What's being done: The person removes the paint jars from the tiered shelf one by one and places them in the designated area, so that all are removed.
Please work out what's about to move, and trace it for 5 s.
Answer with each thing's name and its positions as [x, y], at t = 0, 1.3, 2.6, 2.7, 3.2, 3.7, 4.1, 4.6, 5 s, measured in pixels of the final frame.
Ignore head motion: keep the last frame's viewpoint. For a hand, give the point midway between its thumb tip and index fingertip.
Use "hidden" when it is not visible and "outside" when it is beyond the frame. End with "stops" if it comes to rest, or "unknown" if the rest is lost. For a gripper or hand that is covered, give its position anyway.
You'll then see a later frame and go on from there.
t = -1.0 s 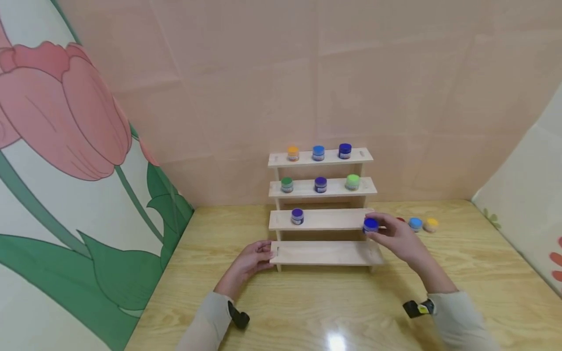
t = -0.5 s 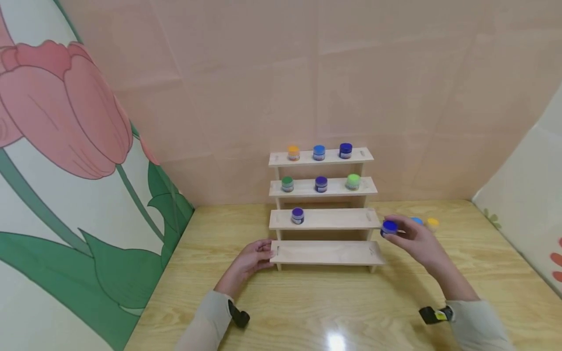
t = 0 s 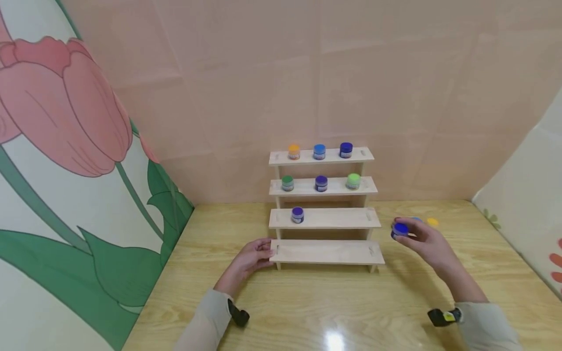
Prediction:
blue-lidded paint jar: [400, 231] [404, 240] stops
right hand: [407, 229] [410, 237] [410, 225] [407, 222] [384, 213] [364, 211] [352, 211] [338, 211] [327, 210]

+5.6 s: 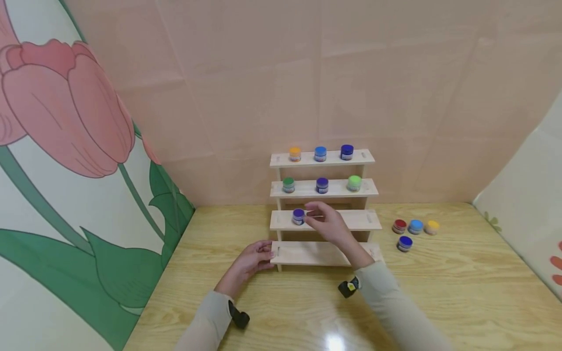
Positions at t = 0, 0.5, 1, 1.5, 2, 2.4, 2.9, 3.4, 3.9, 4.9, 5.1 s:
purple-lidded paint jar: [298, 216] [298, 216] [298, 216] [307, 213] [324, 217] [339, 219] [364, 222] [389, 223] [409, 229] [429, 241] [428, 242]
right hand: [315, 213] [309, 213] [305, 214] [314, 211] [331, 215] [346, 218] [371, 220] [397, 220] [418, 226] [437, 238] [436, 239]

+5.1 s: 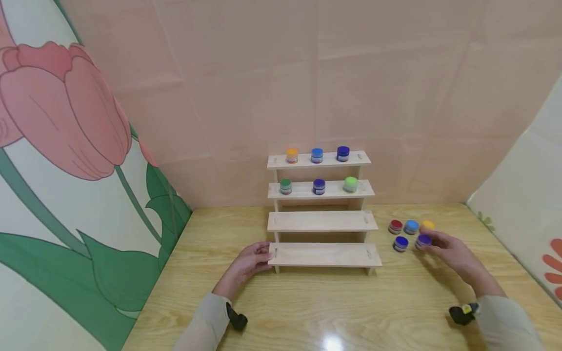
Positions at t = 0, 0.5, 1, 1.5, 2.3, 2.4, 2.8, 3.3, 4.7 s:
right hand: [431, 239] [427, 240] [428, 240] [425, 223] [391, 188] [386, 186] [376, 184] [367, 181] [361, 181]

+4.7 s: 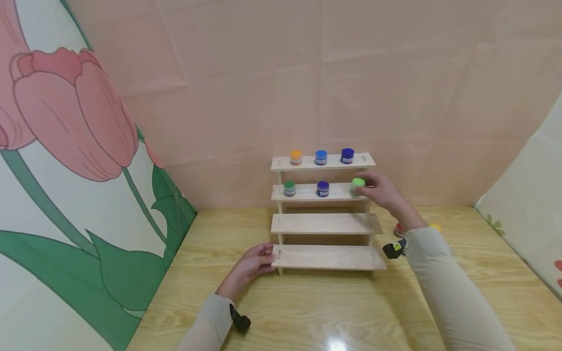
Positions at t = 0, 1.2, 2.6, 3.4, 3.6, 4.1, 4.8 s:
light green paint jar: [357, 186] [408, 204] [444, 238] [447, 247] stops
right hand: [365, 183] [415, 200] [451, 235] [456, 242] [456, 241] [454, 238] [421, 202]

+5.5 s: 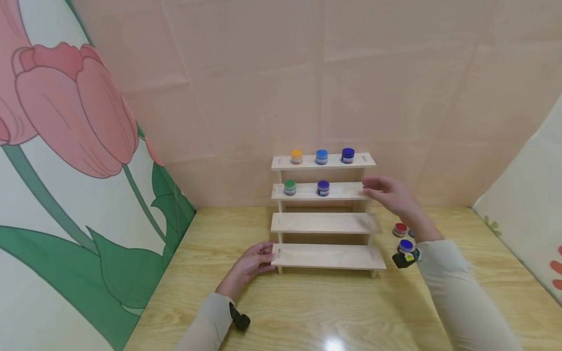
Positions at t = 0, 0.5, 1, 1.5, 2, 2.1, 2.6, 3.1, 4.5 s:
purple-lidded paint jar: [323, 188] [323, 188] [323, 188] [323, 188] [323, 188] [323, 188] [323, 187] [336, 186] [407, 228]
right hand: [374, 186] [356, 184] [342, 182] [336, 183] [333, 184] [332, 184] [332, 185] [344, 185] [416, 226]

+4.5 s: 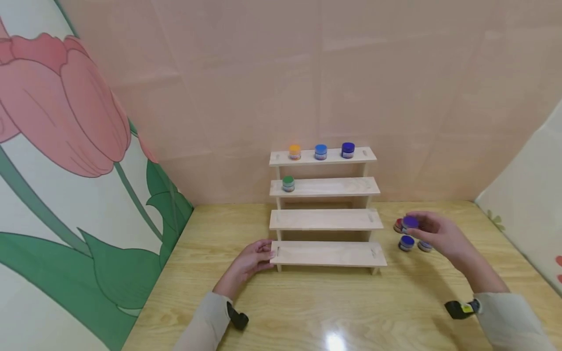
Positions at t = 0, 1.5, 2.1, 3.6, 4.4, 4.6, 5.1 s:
purple-lidded paint jar: [409, 225] [414, 265] stops
right hand: [419, 223] [422, 263] [423, 257] [347, 197] [314, 182] [309, 180] [300, 178]

